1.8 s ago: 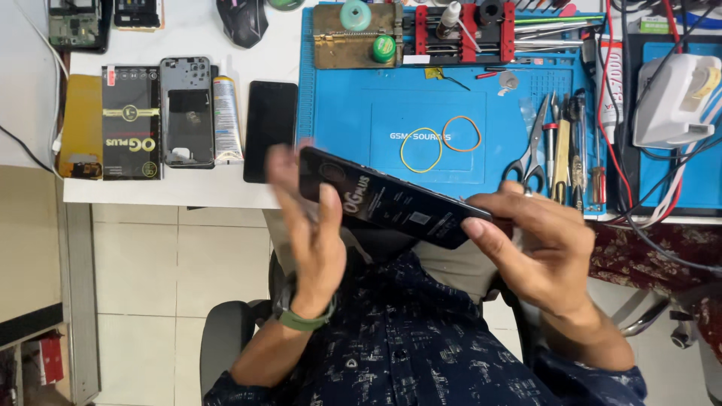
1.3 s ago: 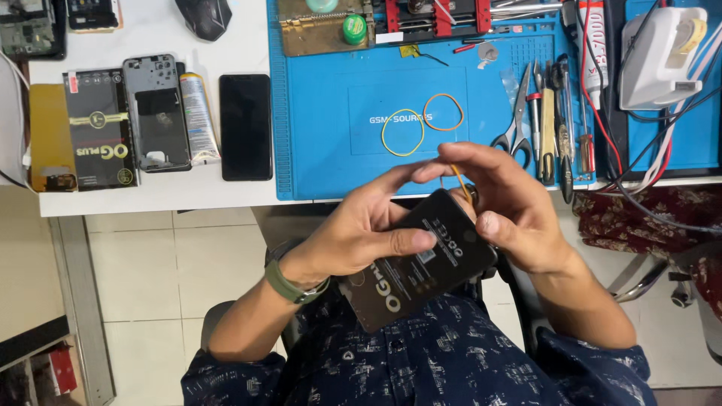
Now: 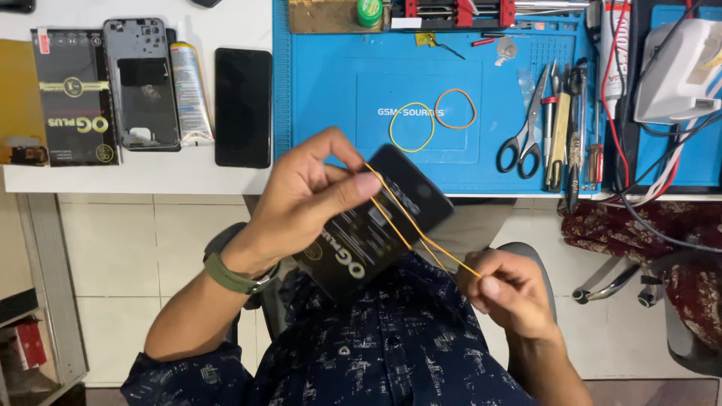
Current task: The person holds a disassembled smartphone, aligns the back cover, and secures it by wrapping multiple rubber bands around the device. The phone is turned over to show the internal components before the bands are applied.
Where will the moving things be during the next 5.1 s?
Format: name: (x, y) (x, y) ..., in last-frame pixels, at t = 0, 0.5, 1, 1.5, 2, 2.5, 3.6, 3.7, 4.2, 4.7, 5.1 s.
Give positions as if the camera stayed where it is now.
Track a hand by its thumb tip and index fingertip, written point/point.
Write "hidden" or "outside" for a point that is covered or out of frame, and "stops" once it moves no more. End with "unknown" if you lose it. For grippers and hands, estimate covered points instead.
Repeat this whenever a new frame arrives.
black smartphone with OG Plus screen cover: (372, 223) (414, 251) (410, 234) (415, 245) (355, 216) (381, 200) (425, 251) (421, 238) (435, 308) (431, 192) (421, 176)
orange rubber band: (417, 231) (440, 234) (434, 213) (440, 217) (360, 169) (391, 158) (463, 241) (459, 220) (485, 310) (458, 166) (434, 146)
orange rubber band: (455, 108) (455, 108) (455, 108) (455, 108) (455, 108) (469, 116) (402, 210) (425, 183) (427, 269) (426, 202) (410, 186)
left hand: (381, 199)/(365, 195) (428, 239)/(411, 232) (412, 215)/(406, 180) (415, 221)/(420, 176) (348, 219)/(346, 188) (366, 203)/(358, 162) (401, 244)/(403, 224) (395, 227)/(395, 216) (429, 281)/(416, 266) (400, 195)/(382, 190) (381, 189)/(365, 179)
right hand: (474, 282)/(472, 294) (466, 246)/(473, 240) (465, 244)/(471, 198) (478, 255)/(463, 206) (452, 135)/(455, 128) (478, 131)/(485, 123) (444, 192)/(427, 153) (481, 178)/(479, 132) (453, 234)/(446, 241) (455, 231)/(464, 231) (439, 220)/(462, 183)

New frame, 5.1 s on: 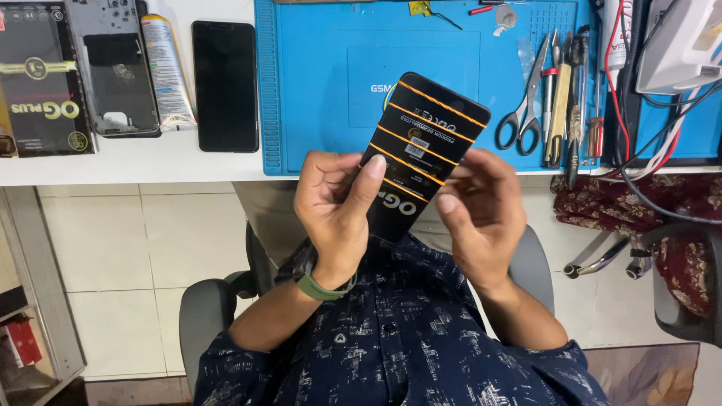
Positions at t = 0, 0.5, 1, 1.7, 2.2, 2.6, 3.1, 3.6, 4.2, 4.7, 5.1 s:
black smartphone with OG Plus screen cover: (417, 156) (413, 205) (364, 192) (392, 220) (345, 160) (403, 270) (391, 208) (387, 195) (382, 179) (442, 249) (434, 215)
orange rubber band: (431, 123) (388, 194) (351, 254) (353, 271) (330, 221) (355, 301) (347, 254) (356, 241) (355, 234) (411, 275) (405, 271)
orange rubber band: (406, 167) (383, 195) (362, 220) (378, 254) (343, 190) (393, 287) (372, 236) (375, 216) (373, 207) (431, 262) (426, 233)
yellow rubber band: (388, 96) (388, 96) (406, 107) (395, 147) (382, 174) (416, 259) (404, 208) (411, 184) (417, 184) (459, 231) (455, 198)
left hand: (376, 171)/(358, 160) (408, 232)/(412, 168) (360, 172)/(372, 144) (406, 215)/(408, 164) (340, 142)/(321, 135) (419, 243)/(409, 240) (381, 191)/(384, 168) (376, 180)/(378, 160) (368, 160)/(370, 126) (435, 237)/(450, 214) (420, 212)/(425, 178)
right hand: (437, 201)/(461, 161) (409, 227)/(412, 190) (423, 118)/(427, 121) (444, 139)/(398, 121) (445, 234)/(442, 212) (468, 210)/(463, 219) (452, 239)/(448, 245) (451, 244)/(466, 222) (521, 299)/(521, 295) (478, 239)/(476, 236) (485, 220)/(503, 219)

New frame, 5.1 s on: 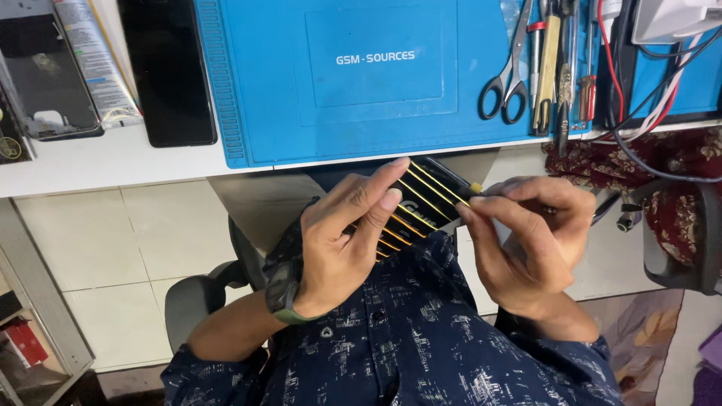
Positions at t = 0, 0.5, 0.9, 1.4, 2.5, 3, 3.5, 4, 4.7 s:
black smartphone with OG Plus screen cover: (412, 209) (399, 209) (396, 203) (361, 154) (380, 137) (366, 152) (361, 145) (380, 127) (376, 114)
orange rubber band: (384, 270) (374, 267) (376, 263) (373, 214) (384, 204) (372, 213) (371, 207) (383, 199) (369, 189)
orange rubber band: (403, 229) (391, 235) (391, 229) (374, 178) (383, 151) (370, 167) (371, 162) (378, 145) (369, 142)
yellow rubber band: (432, 189) (419, 186) (415, 177) (356, 103) (375, 76) (362, 97) (357, 91) (377, 61) (380, 49)
left hand: (396, 205)/(399, 168) (377, 196)/(385, 155) (375, 190)/(381, 145) (341, 157)/(299, 103) (372, 169)/(314, 110) (351, 171)/(310, 126) (354, 167)/(307, 129) (353, 174)/(309, 126) (348, 174)/(316, 148)
right hand: (469, 207)/(487, 206) (470, 209)/(465, 186) (467, 193)/(460, 172) (407, 194)/(418, 136) (422, 174)/(456, 109) (399, 184)/(413, 111) (397, 182)/(417, 103) (416, 175)/(468, 94) (404, 170)/(454, 94)

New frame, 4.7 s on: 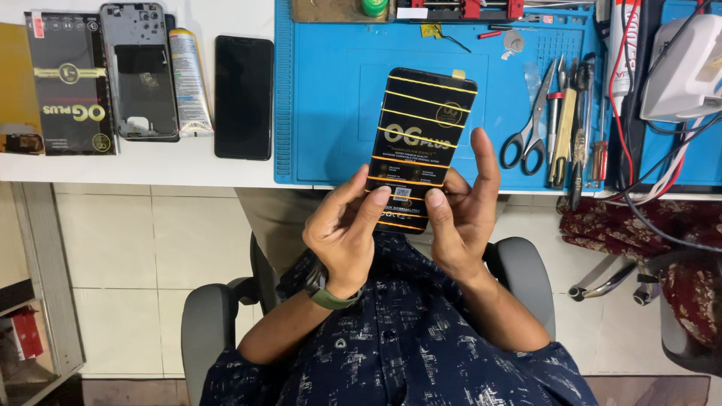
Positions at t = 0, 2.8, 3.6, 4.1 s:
black smartphone with OG Plus screen cover: (417, 150) (360, 140) (375, 181) (423, 257)
orange rubber band: (403, 213) (380, 203) (391, 239) (403, 319)
orange rubber band: (408, 173) (365, 158) (389, 197) (421, 276)
yellow rubber band: (428, 99) (347, 81) (355, 136) (441, 198)
left hand: (385, 198)/(362, 172) (376, 173)/(289, 94) (348, 156)/(297, 102) (445, 213)/(443, 147)

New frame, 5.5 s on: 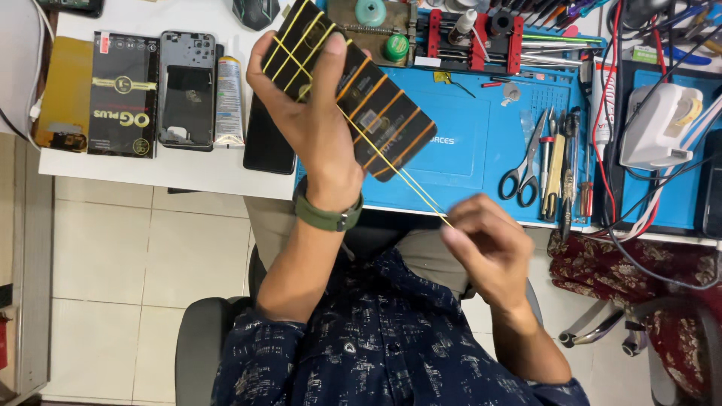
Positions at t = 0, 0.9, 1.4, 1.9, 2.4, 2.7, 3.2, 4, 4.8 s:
black smartphone with OG Plus screen cover: (347, 92) (442, 218) (423, 171) (418, 168) (414, 174) (412, 177) (392, 179) (397, 180) (424, 169)
orange rubber band: (397, 144) (430, 262) (444, 222) (443, 216) (427, 231) (423, 236) (407, 236) (406, 239) hidden
orange rubber band: (363, 104) (418, 165) (449, 200) (444, 192) (420, 196) (418, 200) (397, 197) (402, 198) hidden
yellow rubber band: (297, 47) (448, 192) (413, 144) (405, 136) (404, 133) (402, 135) (381, 132) (394, 132) hidden
yellow rubber band: (378, 152) (471, 192) (447, 165) (433, 156) (420, 172) (414, 176) (392, 177) (398, 178) (427, 157)
left hand: (336, 58)/(281, 46) (466, 219)/(452, 173) (456, 166)/(409, 129) (444, 154)/(394, 123) (351, 120)/(396, 108) (354, 125)/(386, 114) (334, 123)/(386, 110) (349, 114)/(405, 108) (409, 208)/(411, 140)
right hand: (450, 245)/(455, 250) (483, 243)/(483, 209) (468, 239)/(474, 231) (458, 233)/(479, 218) (456, 245)/(463, 211) (452, 245)/(454, 210) (429, 262)/(444, 218) (424, 265)/(445, 230) (447, 170)/(451, 156)

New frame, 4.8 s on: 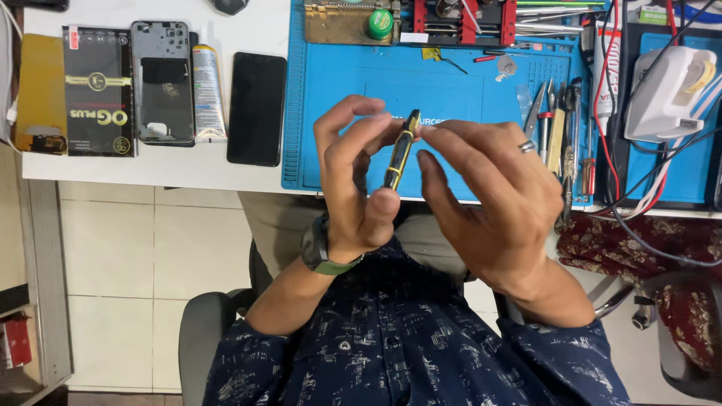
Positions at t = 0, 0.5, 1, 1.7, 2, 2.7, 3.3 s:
black smartphone with OG Plus screen cover: (399, 158) (407, 172) (404, 178) (371, 168) (377, 162) (366, 162) (426, 158)
orange rubber band: hidden hidden hidden (389, 230) (395, 222) (383, 220) (412, 226)
orange rubber band: hidden hidden hidden (378, 186) (383, 176) (372, 178) (420, 178)
yellow rubber band: hidden hidden hidden (357, 117) (361, 109) (353, 110) (432, 102)
yellow rubber band: (404, 144) (418, 160) (420, 160) (372, 164) (377, 158) (366, 158) (429, 153)
left hand: (384, 201)/(386, 126) (414, 216)/(409, 148) (404, 226)/(418, 152) (310, 105)/(371, 90) (313, 100)/(368, 83) (306, 99)/(366, 82) (338, 126)/(418, 85)
right hand: (427, 157)/(430, 142) (438, 152)/(438, 159) (440, 150)/(444, 159) (449, 241)/(452, 208) (407, 255)/(430, 219) (412, 246)/(419, 218) (445, 200)/(448, 158)

